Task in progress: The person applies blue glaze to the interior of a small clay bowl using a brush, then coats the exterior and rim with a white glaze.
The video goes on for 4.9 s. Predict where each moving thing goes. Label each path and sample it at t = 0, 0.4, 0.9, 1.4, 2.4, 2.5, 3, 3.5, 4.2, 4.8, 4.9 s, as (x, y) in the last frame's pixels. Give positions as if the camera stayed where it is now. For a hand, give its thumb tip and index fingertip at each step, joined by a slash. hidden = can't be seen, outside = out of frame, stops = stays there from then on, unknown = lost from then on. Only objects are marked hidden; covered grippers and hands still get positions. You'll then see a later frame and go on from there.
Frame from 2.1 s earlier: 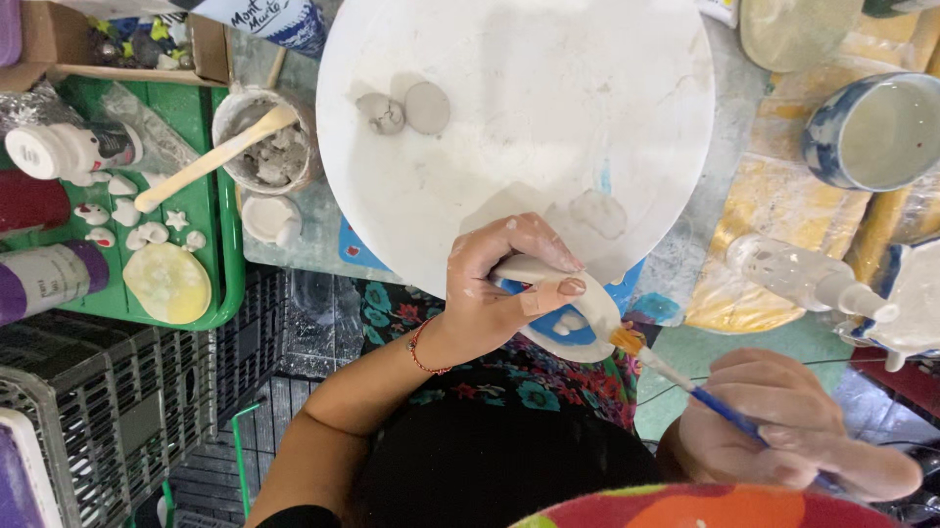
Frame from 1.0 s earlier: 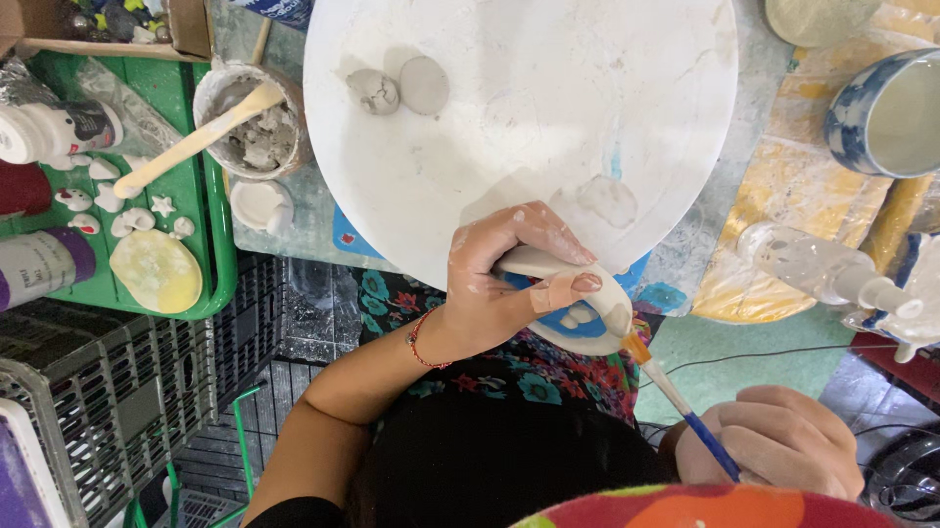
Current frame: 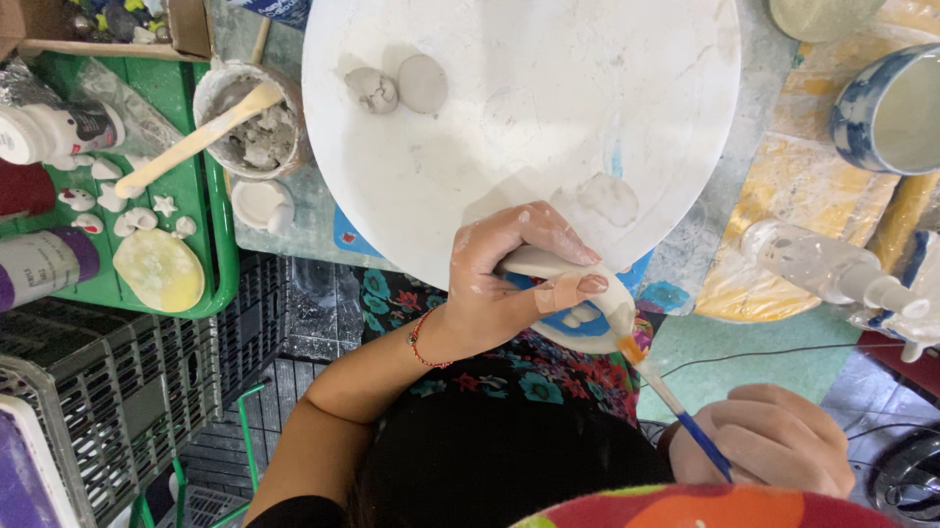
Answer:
small clay bowl with blue interior: (573, 302) (572, 298) (567, 298) (566, 297) (534, 310) (534, 309) (534, 309) (533, 309) (534, 309) (540, 310) (542, 311)
blue-handled paintbrush: (708, 447) (702, 444) (702, 429) (701, 434) (715, 314) (730, 333) (722, 335) (744, 343) (720, 334) (704, 312) (713, 322)
left hand: (597, 286)/(579, 259) (594, 282)/(577, 255) (593, 279)/(575, 251) (586, 276)/(567, 251) (523, 256)/(518, 250) (523, 256)/(519, 250) (524, 256)/(517, 251) (523, 257)/(518, 251) (524, 257)/(519, 249) (530, 259)/(522, 252) (532, 262)/(523, 252)
right hand: (693, 410)/(716, 435) (685, 419)/(711, 440) (690, 410)/(719, 443) (702, 410)/(727, 426) (695, 283)/(694, 282) (700, 284)/(703, 286) (699, 296)/(713, 290) (708, 286)/(710, 286) (696, 298)/(722, 295) (681, 287)/(699, 276) (685, 279)/(703, 273)

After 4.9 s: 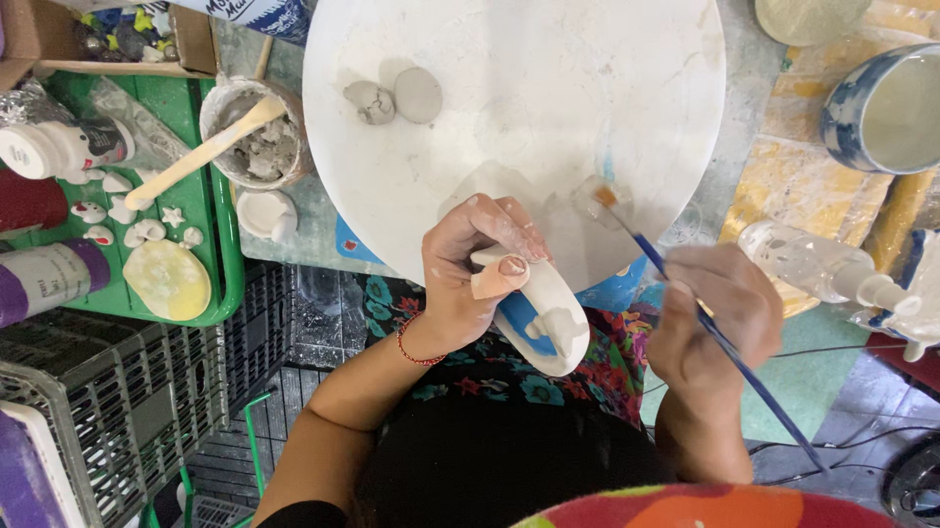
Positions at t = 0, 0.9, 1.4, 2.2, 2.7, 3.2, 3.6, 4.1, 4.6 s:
small clay bowl with blue interior: (538, 312) (543, 308) (548, 308) (549, 307) (555, 303) (555, 301) (553, 304) (524, 316) (524, 317)
blue-handled paintbrush: (707, 320) (759, 333) (760, 412) (684, 433) (676, 437) (688, 455) (696, 446) (737, 382) (726, 338)
left hand: (526, 265)/(518, 256) (538, 269)/(527, 259) (553, 274)/(538, 260) (561, 276)/(544, 261) (569, 274)/(550, 256) (571, 272)/(553, 254) (564, 269)/(544, 253) (508, 250)/(515, 250) (513, 253)/(513, 254)
right hand: (678, 278)/(696, 272) (741, 300)/(757, 293) (822, 434)/(803, 382) (666, 405)/(683, 410) (662, 413)/(686, 415) (671, 424)/(693, 429) (673, 415)/(695, 425) (764, 406)/(762, 376) (786, 342)/(764, 326)

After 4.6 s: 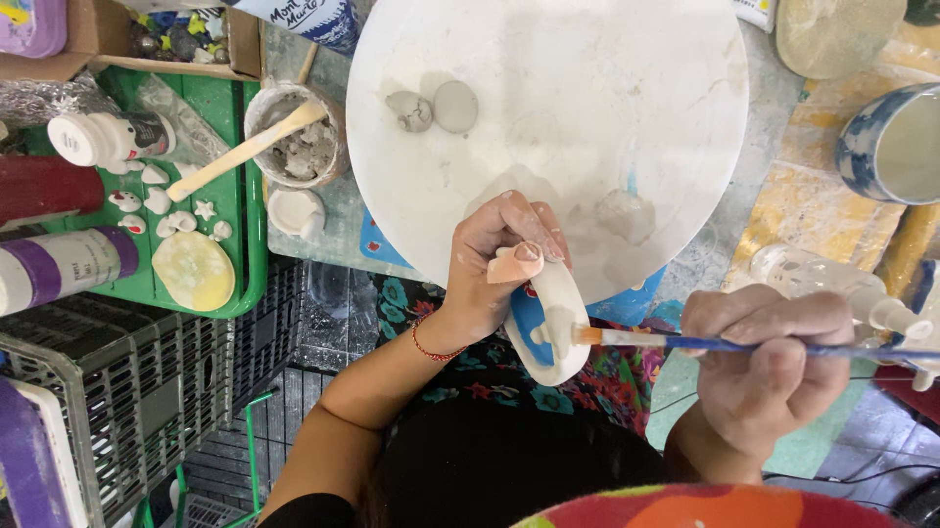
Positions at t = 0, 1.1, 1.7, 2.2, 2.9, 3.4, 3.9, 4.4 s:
small clay bowl with blue interior: (546, 317) (551, 335) stops
blue-handled paintbrush: (746, 346) (773, 358) (774, 381) (755, 359) (781, 366) (785, 342) (783, 349) (753, 349)
left hand: (539, 254)/(537, 256) (573, 296)/(564, 281) (575, 293)/(565, 282) stops
right hand: (807, 351)/(784, 336) (786, 341)/(802, 337) (838, 392)/(795, 356) (815, 374)/(760, 334) (837, 352)/(794, 336) (834, 321)/(795, 323) (828, 329)/(783, 336) (788, 340)/(765, 333)

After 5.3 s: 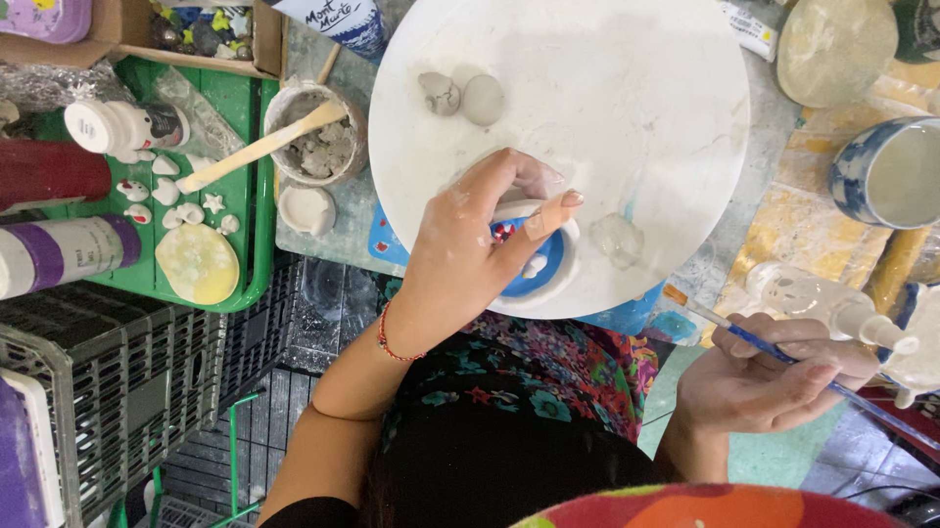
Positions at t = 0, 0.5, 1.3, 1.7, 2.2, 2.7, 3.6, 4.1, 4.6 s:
small clay bowl with blue interior: (526, 252) (530, 255) (544, 251) (569, 254) (590, 272) stops
blue-handled paintbrush: (793, 364) (666, 361) (870, 230) (928, 192) (753, 372) (760, 358) (766, 360) (776, 369) (774, 373)
left hand: (572, 211)/(544, 196) (545, 203)/(535, 200) (586, 322)/(572, 202) (575, 326)/(601, 208) (601, 341)/(606, 209) (603, 338)/(613, 205) (613, 337)/(605, 205) (609, 340)/(593, 195) (606, 346)/(585, 191)
right hand: (794, 359)/(829, 351) (660, 367)/(677, 352) outside outside/(915, 338) (780, 386)/(770, 355) (785, 364)/(803, 346) (794, 362)/(799, 350) (809, 372)/(809, 353) (805, 374)/(807, 362)

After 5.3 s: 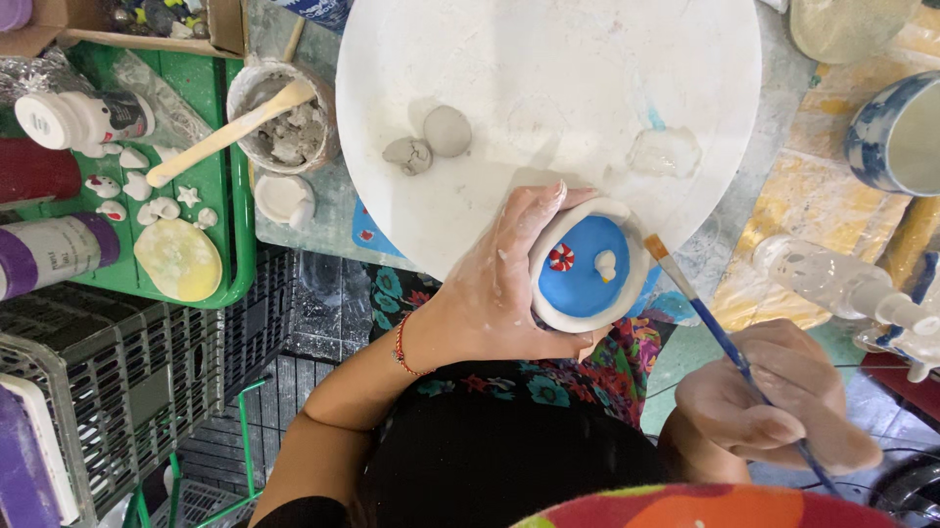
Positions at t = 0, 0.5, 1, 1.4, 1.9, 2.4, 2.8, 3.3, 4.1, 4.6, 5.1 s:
small clay bowl with blue interior: (587, 265) (589, 265) (592, 266) (592, 267) (592, 268) (594, 264) (595, 265) (594, 265) (597, 233) (590, 236) (574, 217)
blue-handled paintbrush: (742, 367) (720, 375) (729, 384) (766, 381) (764, 390) (783, 404) (788, 397) (773, 393) (801, 394) (818, 312) (803, 329)
left hand: (596, 350)/(557, 188) (597, 352)/(562, 184) (599, 351)/(563, 185) (598, 346)/(578, 202) (600, 343)/(586, 203) (599, 344)/(574, 205) (599, 339)/(576, 206) (596, 338)/(573, 203) (621, 329)/(572, 195) (618, 300)/(584, 189) (636, 328)/(524, 204)
right hand: (788, 407)/(812, 374) (756, 421)/(773, 401) (769, 432)/(780, 400) (804, 411)/(795, 382) (818, 406)/(805, 392) (842, 415)/(831, 390) (835, 403)/(829, 377) (809, 403)/(827, 374) (868, 440)/(862, 396) (822, 377)/(835, 327) (809, 364)/(785, 320)

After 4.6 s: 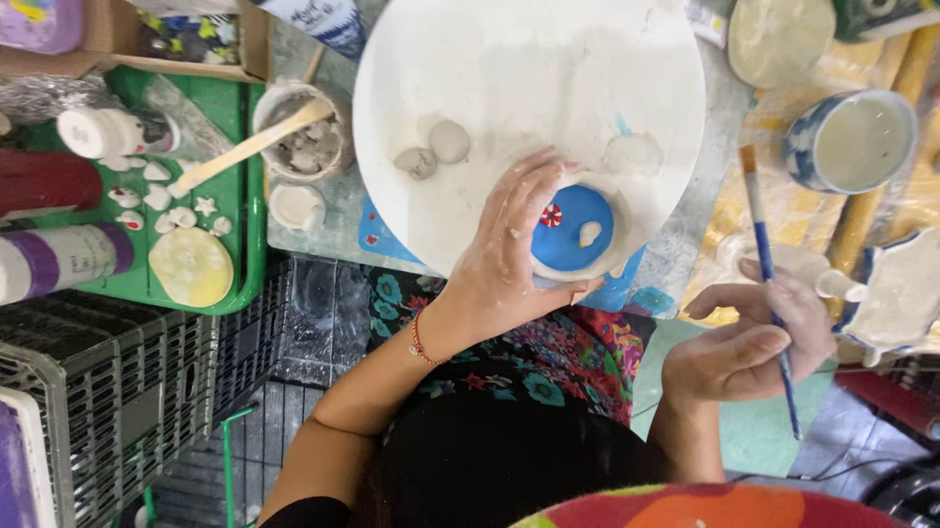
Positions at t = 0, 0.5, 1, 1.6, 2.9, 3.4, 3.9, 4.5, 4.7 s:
small clay bowl with blue interior: (573, 227) (552, 215) stops
blue-handled paintbrush: (771, 286) (759, 301) (696, 217) (663, 156) (527, 197) hidden hidden hidden hidden
left hand: (599, 283)/(561, 177) (613, 301)/(511, 182) (474, 280)/(455, 290) (491, 321)/(481, 297) (356, 336)/(411, 313) (265, 283)/(334, 251) (262, 255)/(313, 206) (231, 325)/(235, 258) (250, 330)/(234, 269)
right hand: (776, 340)/(786, 298) (763, 327)/(743, 293) (657, 290)/(667, 237) (629, 249)/(638, 189) (500, 264)/(493, 253) (509, 150)/(500, 136) (329, 183)/(323, 164) (314, 233)/(302, 225) (303, 261)/(291, 259)

